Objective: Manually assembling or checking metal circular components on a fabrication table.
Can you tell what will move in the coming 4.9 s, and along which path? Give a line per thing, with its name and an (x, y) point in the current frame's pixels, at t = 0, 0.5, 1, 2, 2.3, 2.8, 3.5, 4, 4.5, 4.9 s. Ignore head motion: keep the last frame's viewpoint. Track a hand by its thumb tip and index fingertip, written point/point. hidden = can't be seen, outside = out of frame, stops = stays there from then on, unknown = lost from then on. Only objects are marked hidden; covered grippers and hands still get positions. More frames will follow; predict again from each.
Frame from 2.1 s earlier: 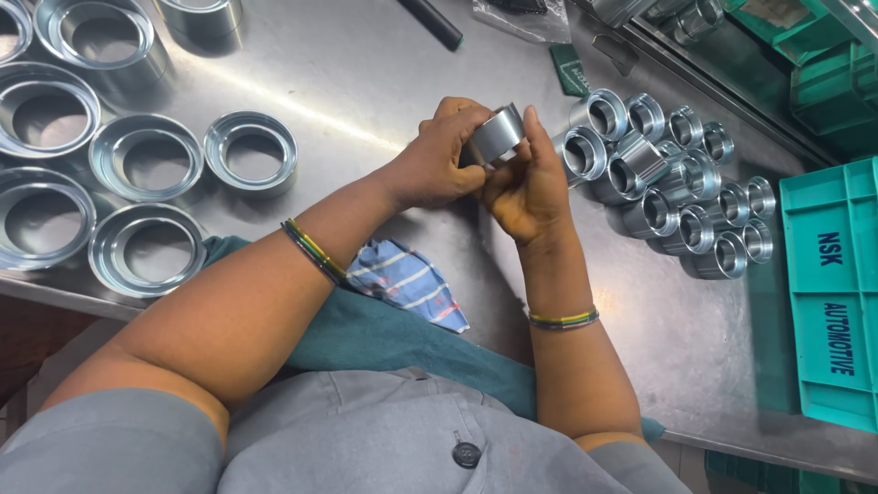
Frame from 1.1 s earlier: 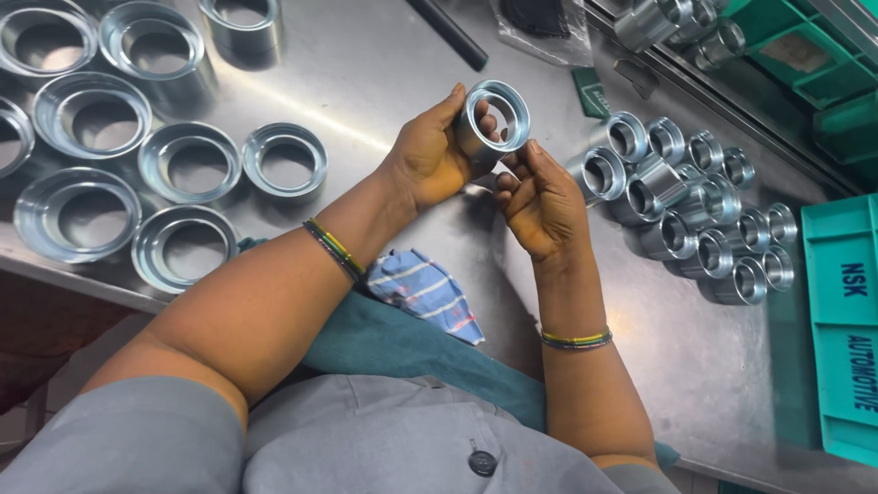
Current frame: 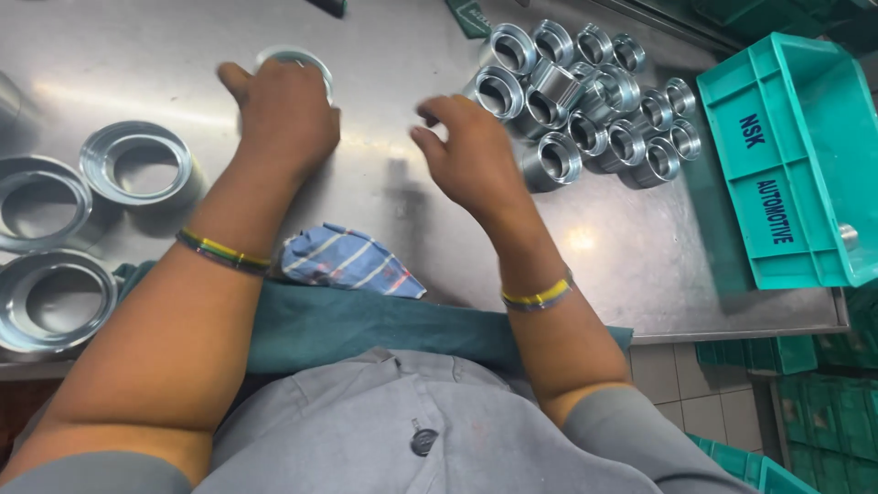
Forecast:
shiny steel ring: (295, 80) (341, 99) (348, 89) (344, 90) (322, 80) (329, 96) (276, 81) (283, 82) (327, 102) (334, 113)
left hand: (331, 103)/(307, 83) (371, 144)/(368, 85) (372, 146)/(373, 78) (372, 147)/(374, 87) (332, 85)/(344, 76) (311, 56)/(341, 82) (243, 56)/(311, 54) (251, 43)/(311, 59) (331, 49)/(346, 66) (346, 69)/(369, 86)
right hand: (417, 130)/(425, 109) (389, 89)/(365, 88) (387, 98)/(375, 71) (378, 94)/(370, 72) (402, 91)/(383, 101) (387, 66)/(367, 97) (378, 95)/(373, 67) (381, 99)/(377, 88) (392, 110)/(386, 104) (387, 130)/(381, 125)

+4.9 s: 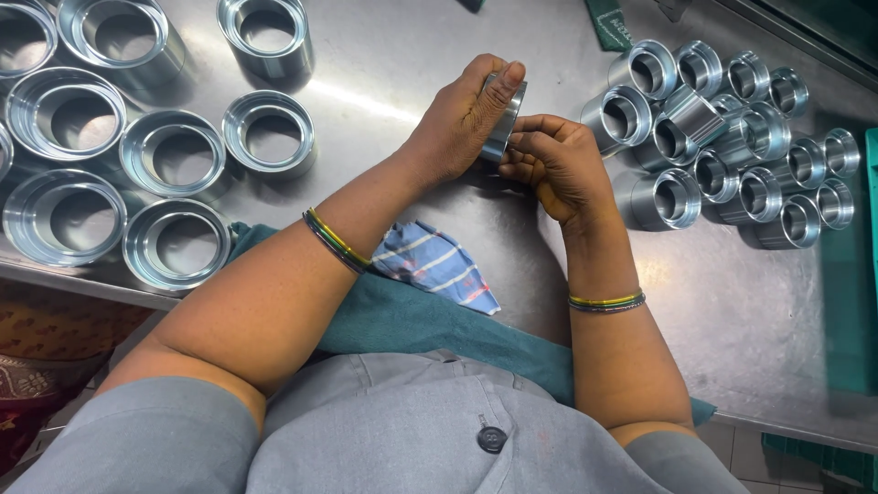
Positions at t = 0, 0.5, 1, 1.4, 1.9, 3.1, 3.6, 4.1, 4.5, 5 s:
shiny steel ring: (501, 118) (507, 129) (494, 87) (526, 105) (541, 119) (547, 133) (537, 136) (550, 103) (564, 98) (570, 84)
shiny steel ring: (269, 136) (269, 136) (269, 136) (269, 136) (269, 136) (269, 136) (269, 136) (269, 136) (269, 136) (275, 116)
left hand: (511, 72)/(512, 88) (531, 95)/(519, 103) (448, 28)/(489, 70) (477, 51)/(505, 89) (498, 110)/(498, 123) (508, 136)/(508, 149) (502, 140)/(499, 156) outside outside outside
right hand: (516, 136)/(509, 128) (506, 122)/(507, 139) (534, 118)/(529, 71) (509, 132)/(540, 66) (523, 154)/(551, 77) (531, 174)/(553, 94) (518, 184)/(540, 99) (509, 133)/(559, 93) (524, 126)/(558, 89) (528, 117)/(542, 103)

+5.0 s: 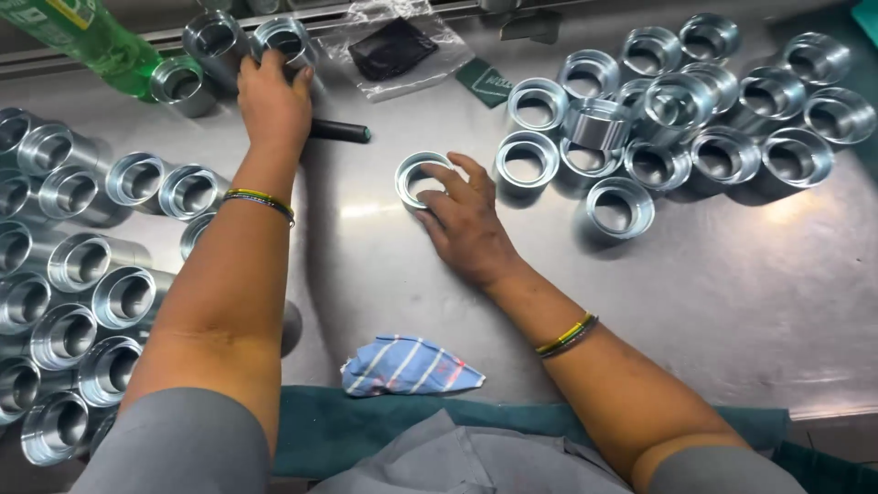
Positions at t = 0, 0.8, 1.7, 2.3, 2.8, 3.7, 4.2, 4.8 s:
shiny steel ring: (427, 182) (424, 204) (570, 245) stops
shiny steel ring: (196, 338) (195, 323) (268, 236) (252, 224) (276, 230) (300, 233) (291, 227) (277, 227)
shiny steel ring: (281, 45) (306, 32) (306, 32) hidden hidden hidden hidden hidden
left hand: (312, 72)/(281, 58) (246, 299)/(213, 284) (317, 243)/(299, 234) (267, 253)/(247, 225) (291, 266)/(264, 214) (290, 277)/(268, 224) (219, 229)/(240, 237) (220, 204)/(267, 216)
right hand: (420, 220)/(422, 205) (445, 229)/(442, 204) (389, 227)/(389, 197) (274, 205)/(282, 206) (222, 243)/(240, 209) (251, 236)/(262, 207) (277, 225)/(282, 235) (261, 291)/(197, 252)

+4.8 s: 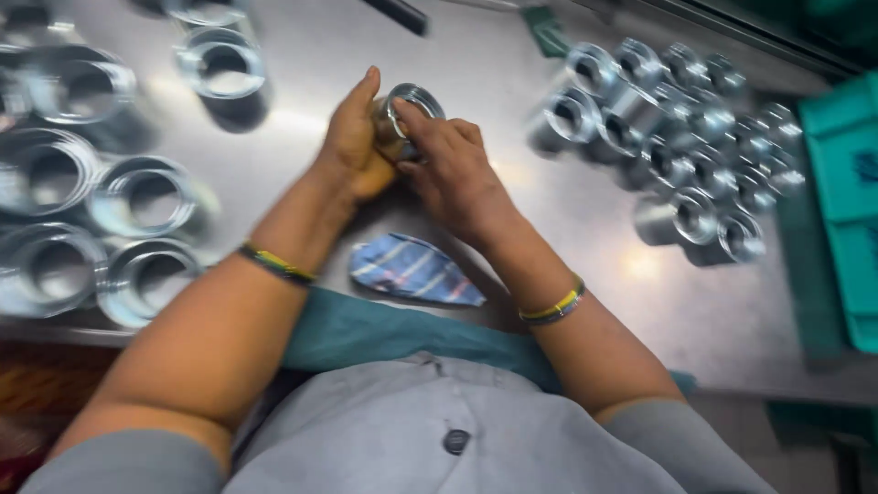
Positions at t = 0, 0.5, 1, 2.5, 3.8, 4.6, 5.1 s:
shiny steel ring: (407, 121) (605, 200) stops
shiny steel ring: (224, 74) (264, 55) (413, 127) (434, 113) (347, 109) (432, 132) (451, 140)
blue checked cloth: (414, 270) (414, 270) (414, 270) hidden (413, 160) (483, 271) (483, 271)
left hand: (367, 71)/(413, 106) (350, 107)/(297, 36) (419, 165)/(416, 116) (426, 157)/(421, 139) (321, 118)/(327, 106) (425, 164)/(427, 121) (449, 185)/(446, 119)
right hand: (405, 179)/(392, 111) (464, 160)/(471, 104) (455, 110)/(402, 140) (413, 124)/(426, 96) (397, 107)/(386, 102) (436, 109)/(385, 133) (479, 108)/(440, 117)

